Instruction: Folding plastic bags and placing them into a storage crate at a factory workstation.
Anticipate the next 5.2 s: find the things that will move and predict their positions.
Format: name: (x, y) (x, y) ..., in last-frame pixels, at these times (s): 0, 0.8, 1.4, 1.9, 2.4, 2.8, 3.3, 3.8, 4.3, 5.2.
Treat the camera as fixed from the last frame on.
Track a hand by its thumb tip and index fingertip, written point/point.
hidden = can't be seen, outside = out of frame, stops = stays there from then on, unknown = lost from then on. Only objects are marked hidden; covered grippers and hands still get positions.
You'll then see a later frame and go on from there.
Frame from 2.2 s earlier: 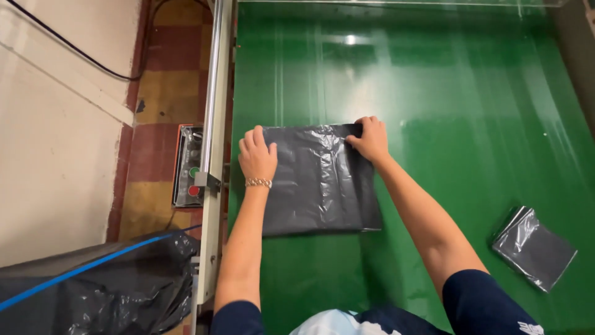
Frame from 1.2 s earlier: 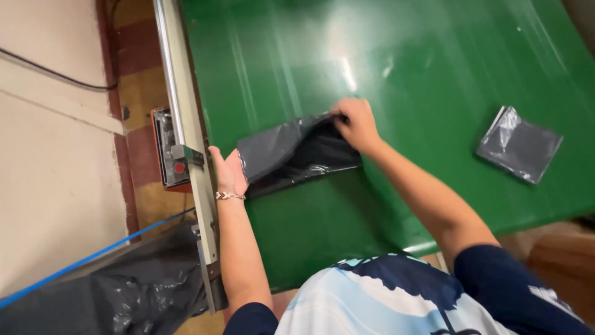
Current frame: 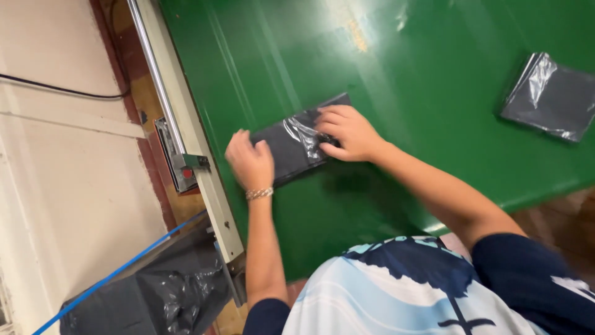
black plastic bag: (296, 141) (318, 166) (328, 161) (414, 139) (552, 94) (533, 101) outside outside outside outside
folded black plastic bag: (550, 98) (550, 98) (550, 98) (550, 98) (547, 103) (545, 107) outside outside outside hidden
left hand: (261, 147)/(248, 135) (314, 213)/(307, 213) (311, 160)/(298, 165) (421, 148)/(405, 144) (546, 78)/(524, 80) (520, 83)/(509, 74) outside outside outside outside
right hand: (316, 150)/(316, 136) (318, 217)/(306, 205) (346, 165)/(343, 163) (441, 142)/(448, 125) outside (586, 104)/outside outside outside outside outside

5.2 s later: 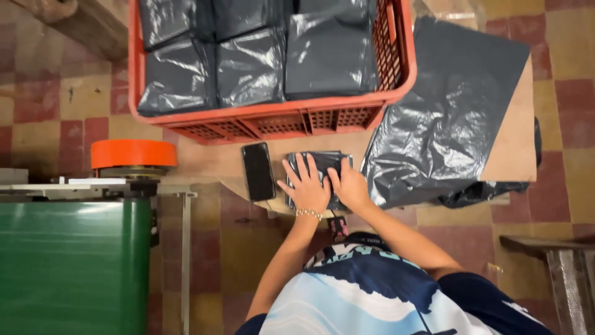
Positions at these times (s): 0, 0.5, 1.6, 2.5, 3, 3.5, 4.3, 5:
black plastic bag: (321, 177) (321, 179) (312, 187) (312, 187) (312, 187) (312, 187) (312, 187) hidden
left hand: (325, 180)/(309, 156) (304, 181)/(283, 169) outside outside outside outside outside outside
right hand: (329, 169)/(341, 163) (338, 177)/(351, 165) (236, 331)/(245, 322) outside outside/(115, 326) (115, 290)/(113, 280) (125, 271)/(140, 254) outside/(16, 303)

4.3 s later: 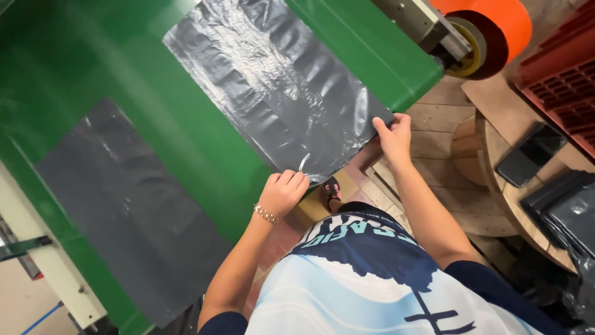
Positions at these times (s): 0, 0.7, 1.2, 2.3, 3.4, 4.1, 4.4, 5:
black plastic bag: (277, 84) (245, 92) (251, 85) (255, 99) (255, 98) (281, 90) (275, 92) (275, 92)
black plastic bag: (135, 214) (135, 214) (135, 214) (135, 214) (135, 214) (135, 214) (135, 214) (150, 201)
left hand: (305, 182)/(304, 183) (233, 142)/(232, 141) (180, 82)/(173, 79) (213, 135)/(210, 136) (256, 145)/(249, 151) (256, 99)/(251, 111) (241, 116)/(225, 113) (159, 314)/(160, 323)
right hand: (376, 119)/(392, 117) (333, 39)/(322, 56) (233, 19)/(240, 3) (301, 79)/(295, 74) (280, 137)/(256, 119) (306, 96)/(304, 96) (310, 105)/(308, 94) (226, 276)/(195, 277)

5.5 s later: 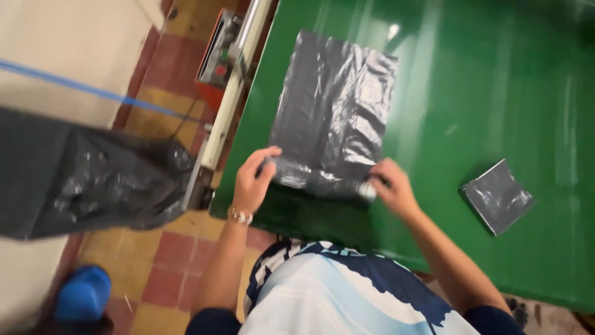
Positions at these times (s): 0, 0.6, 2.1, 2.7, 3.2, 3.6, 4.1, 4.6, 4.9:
black plastic bag: (497, 197) (497, 197) (497, 197) (497, 197) (497, 197) (497, 197) (495, 196) (493, 195) (534, 227)
black plastic bag: (333, 121) (339, 106) (323, 115) (325, 150) (330, 143) (332, 141) (473, 178) (456, 183) (488, 205)
left hand: (275, 163)/(277, 156) (312, 63)/(309, 42) (317, 114)/(305, 78) (324, 157)/(315, 162) (333, 127)/(324, 121) (353, 133)/(348, 124) (510, 168)/(503, 159) (492, 173)/(481, 157) (530, 210)/(535, 201)
right hand: (368, 179)/(368, 177) (390, 60)/(395, 56) (348, 108)/(371, 88) (317, 178)/(314, 167) (350, 156)/(349, 157) (362, 160)/(357, 159) (537, 207)/(557, 204) (519, 205)/(543, 199) (537, 227)/outside

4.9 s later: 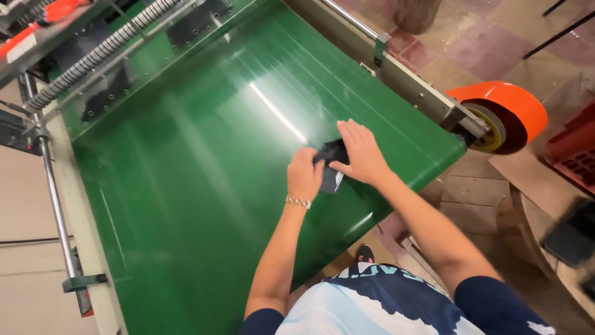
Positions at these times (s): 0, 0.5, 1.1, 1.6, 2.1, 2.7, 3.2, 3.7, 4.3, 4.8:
black plastic bag: (330, 171) (380, 296) outside hidden hidden hidden hidden hidden hidden hidden
black plastic bag: (330, 167) (383, 294) outside outside outside hidden hidden hidden hidden hidden
left hand: (320, 161)/(315, 155) (382, 283)/(368, 256) outside/(534, 308) outside outside outside outside outside outside outside
right hand: (330, 169)/(338, 125) (398, 287)/(398, 275) outside outside outside outside outside outside outside outside

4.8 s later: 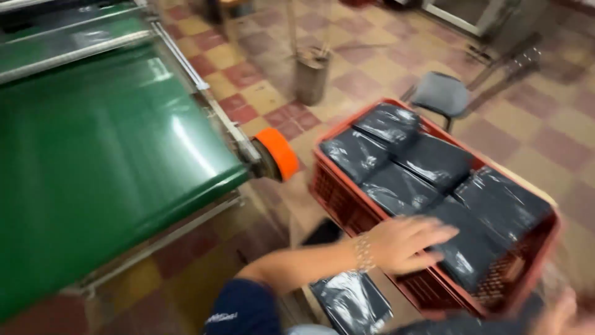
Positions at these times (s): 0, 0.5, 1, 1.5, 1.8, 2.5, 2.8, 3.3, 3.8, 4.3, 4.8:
black plastic bag: hidden (24, 102) (24, 102) (82, 175) (81, 170) (90, 163) (123, 167) (118, 164) (107, 168) (105, 168) (98, 164)
left hand: (435, 257)/(445, 233) (171, 314)/(176, 298) outside (93, 300)/(76, 273) (91, 247)/(96, 244) (37, 177)/(32, 172) (68, 154)/(65, 153) (78, 162)/(87, 163) (54, 192)/(82, 189) (110, 181)/(96, 166) (98, 203)/(86, 188)
right hand: (555, 267)/(568, 257) (199, 305)/(198, 288) (126, 274)/(131, 261) (167, 199)/(192, 189) (177, 203)/(194, 193) (142, 118)/(132, 137) (141, 114)/(138, 129) (147, 138)/(151, 128) (144, 155)/(138, 151) (100, 171)/(96, 159) (145, 149)/(142, 138)

